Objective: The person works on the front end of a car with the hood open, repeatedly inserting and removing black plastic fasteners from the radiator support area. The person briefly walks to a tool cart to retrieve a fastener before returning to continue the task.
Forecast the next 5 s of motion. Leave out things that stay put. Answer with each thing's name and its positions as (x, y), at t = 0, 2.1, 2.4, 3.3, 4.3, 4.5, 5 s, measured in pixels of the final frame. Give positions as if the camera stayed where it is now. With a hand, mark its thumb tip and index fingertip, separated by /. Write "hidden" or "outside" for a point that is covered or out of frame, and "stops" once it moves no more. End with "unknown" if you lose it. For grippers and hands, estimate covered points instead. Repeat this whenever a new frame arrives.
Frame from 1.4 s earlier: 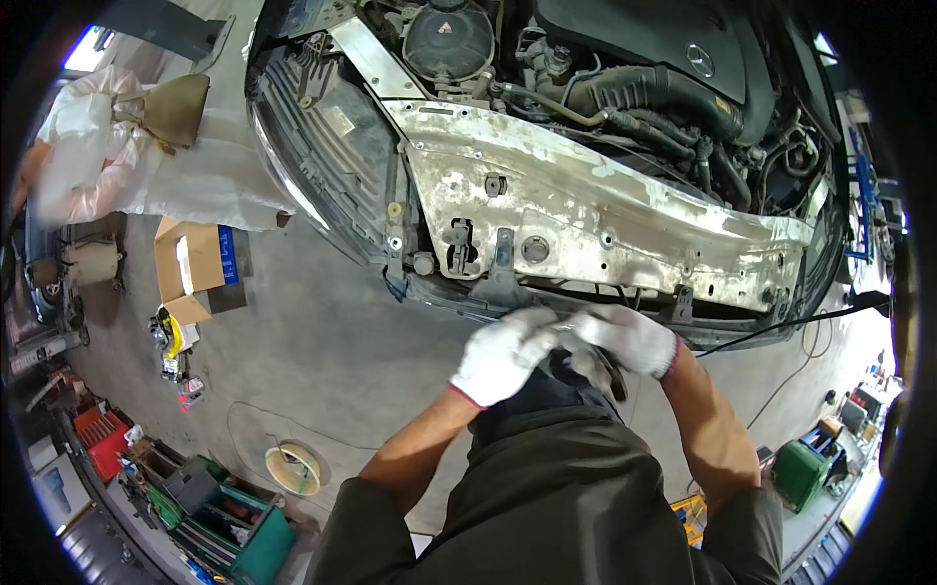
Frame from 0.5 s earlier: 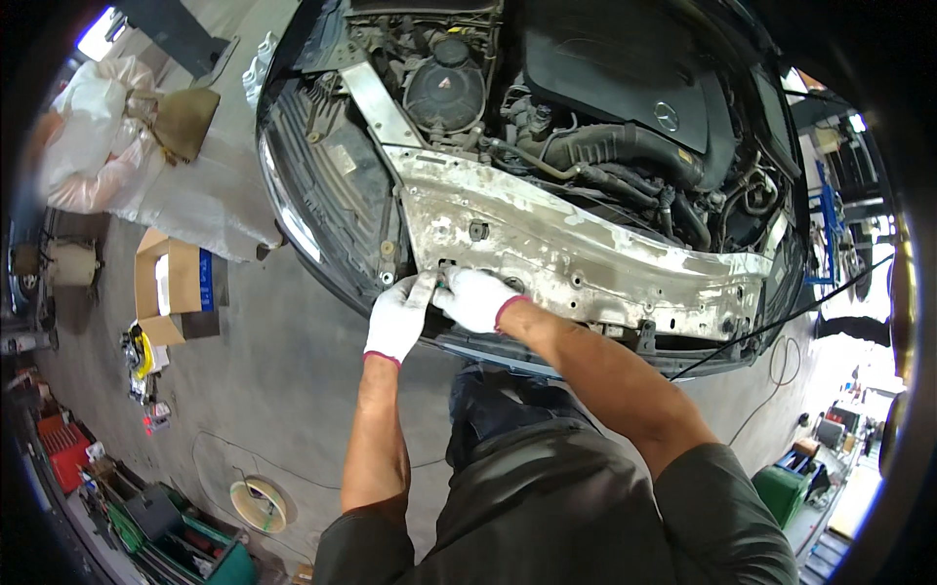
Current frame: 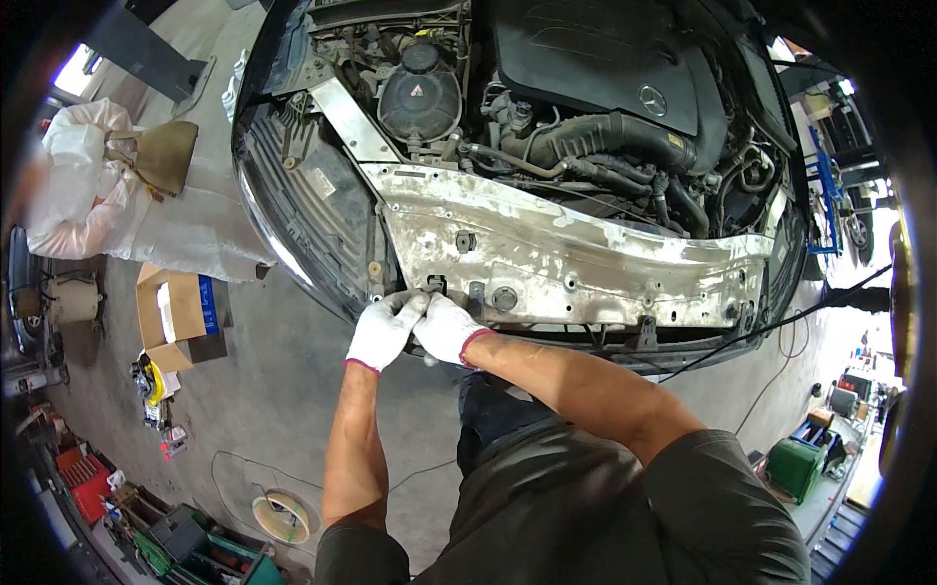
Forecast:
left hand: (422, 300)/(418, 297) (398, 286)/(394, 288) (411, 290)/(411, 292) (431, 304)/(424, 293) (430, 295)/(428, 295) (432, 298)/(426, 293) (425, 289)/(427, 301)
right hand: (420, 325)/(426, 316) (433, 314)/(434, 312) (450, 309)/(451, 307) (457, 328)/(463, 324) (445, 304)/(452, 298) (445, 306)/(454, 299) (425, 310)/(445, 297)

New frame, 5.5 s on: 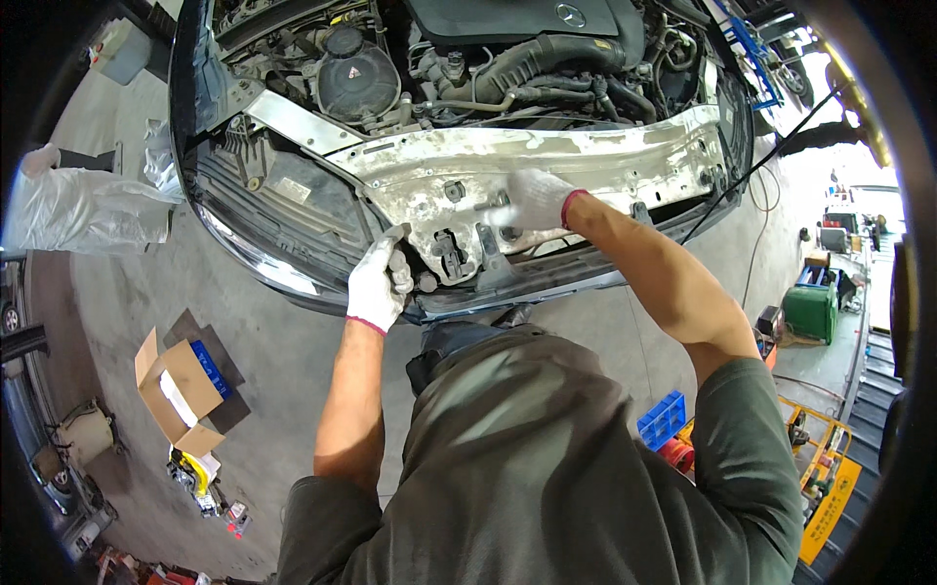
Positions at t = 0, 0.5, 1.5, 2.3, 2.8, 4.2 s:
black-handled hand tool with green accent: (501, 214) (490, 266) (474, 273) (469, 263) (449, 264) hidden
left hand: (387, 238)/(405, 229) (434, 246)/(429, 241) (436, 257)/(435, 246) (414, 244)/(413, 237) (421, 256)/(419, 254) (438, 258)/(432, 250)
right hand: (486, 217)/(493, 205) (489, 279)/(503, 267) (492, 292)/(494, 286) (470, 281)/(468, 281) (441, 289)/(447, 288) (450, 268)/(461, 261)

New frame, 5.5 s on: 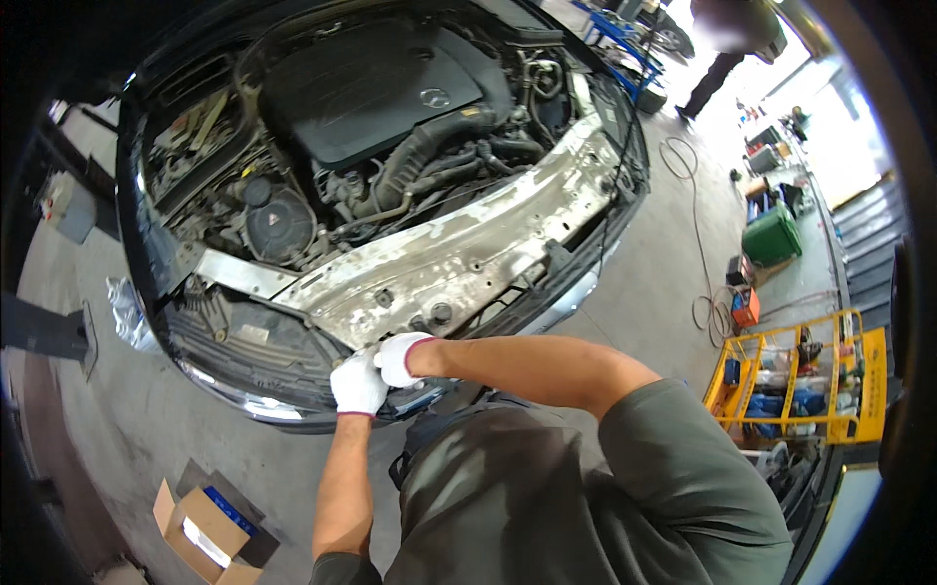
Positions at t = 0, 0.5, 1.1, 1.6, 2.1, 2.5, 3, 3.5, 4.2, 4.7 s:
black-handled hand tool with green accent: hidden (390, 304) (371, 308) (356, 310) (377, 302) (373, 304) hidden hidden (436, 337) (495, 337)
left hand: (385, 359)/(382, 351) (372, 362)/(363, 353) (351, 361)/(347, 356) (362, 358)/(354, 355) (366, 363)/(352, 357) (368, 364)/(355, 359) (372, 363)/(360, 359) (368, 365)/(356, 361) (388, 371)/(379, 360) (439, 384)/(412, 368)
right hand: (398, 371)/(398, 367) (371, 351)/(374, 345) (341, 364)/(344, 363) (334, 340)/(339, 326) (348, 341)/(351, 336) (355, 352)/(358, 346) (369, 372)/(368, 372) (361, 360)/(365, 358) (437, 358)/(446, 335) (474, 352)/(475, 338)

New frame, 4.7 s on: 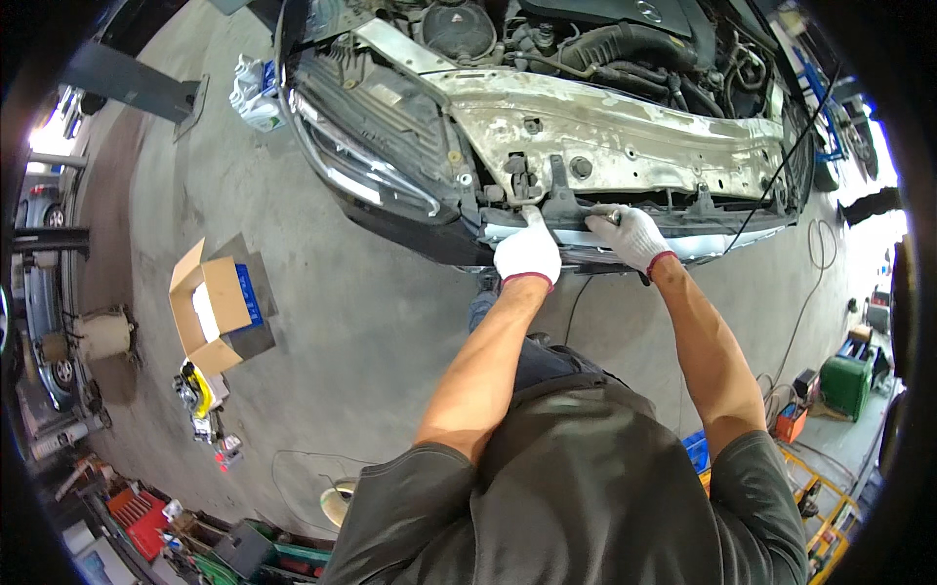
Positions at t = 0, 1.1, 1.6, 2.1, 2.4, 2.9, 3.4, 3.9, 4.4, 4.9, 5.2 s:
black-handled hand tool with green accent: (618, 224) (609, 216) (629, 212) (639, 331) (635, 358) (634, 403) (627, 415) (623, 408) (616, 418) stops
left hand: (539, 238)/(520, 210) (521, 197)/(513, 189) (510, 174)/(488, 178) (506, 180)/(481, 181) (503, 175)/(478, 173) (508, 170)/(481, 169) (505, 177)/(480, 175) (496, 170)/(471, 170) (499, 162)/(476, 172) (501, 165)/(476, 173) (505, 168)/(480, 172)
right hand: (593, 222)/(597, 216) (588, 220)/(590, 219) (610, 203)/(607, 213) (630, 280)/(623, 292) (626, 315)/(625, 323) (631, 355)/(630, 373) (626, 373)/(623, 385) (622, 361)/(616, 380) (616, 378)/(610, 393) stops

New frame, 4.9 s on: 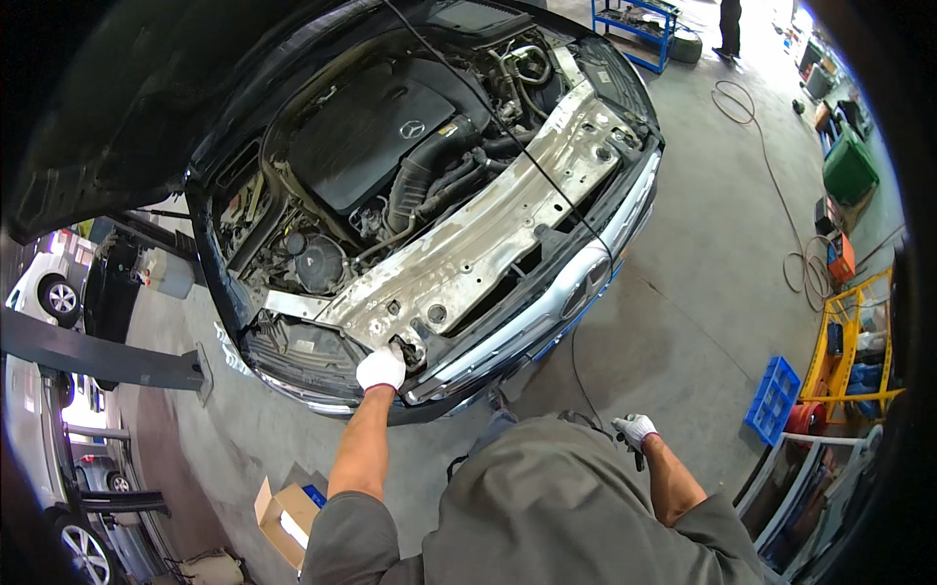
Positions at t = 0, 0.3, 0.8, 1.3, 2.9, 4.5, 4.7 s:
black-handled hand tool with green accent: (637, 450) (639, 449) (637, 446) (630, 436) hidden (454, 367) (459, 310)
left hand: (395, 344)/(389, 356) (398, 345)/(390, 355) (398, 343)/(391, 356) (400, 343)/(391, 354) (409, 344)/(406, 354) stops
right hand: (614, 421)/(619, 432) (615, 420)/(622, 430) (613, 418)/(620, 427) (601, 407)/(609, 417) (439, 360)/(447, 355) (439, 367)/(445, 367) (448, 362)/(453, 360)

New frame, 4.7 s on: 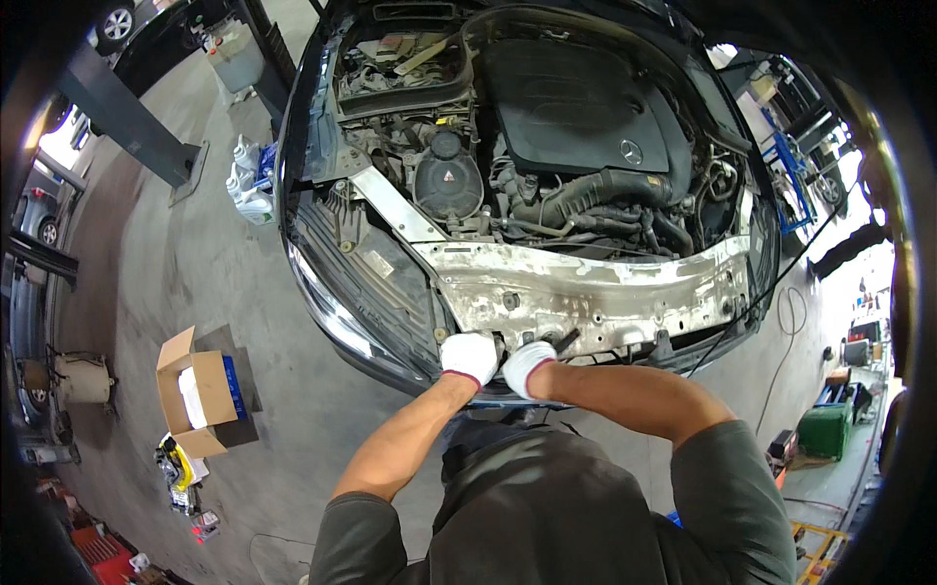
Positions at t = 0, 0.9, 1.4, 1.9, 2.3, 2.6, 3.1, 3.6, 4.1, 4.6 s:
black-handled hand tool with green accent: (559, 345) (569, 348) (575, 350) (569, 341) (545, 342) (537, 408) (549, 410) (558, 371) (565, 335) (567, 338)
left hand: (499, 344)/(484, 347) (477, 322)/(480, 333) (463, 326)/(476, 320) (488, 346)/(487, 332) (497, 348)/(498, 337) (494, 349)/(495, 338) (498, 350)/(503, 335) (501, 368)/(496, 363) (506, 368)/(505, 365) (508, 367)/(504, 366)
right hand: (517, 383)/(519, 382) (521, 383)/(527, 385) (533, 378)/(537, 377) (530, 381)/(535, 379) (525, 385)/(530, 382) (505, 388)/(519, 399) (518, 391)/(524, 397) (521, 393)/(532, 395) (529, 373)/(532, 371) (531, 373)/(535, 367)

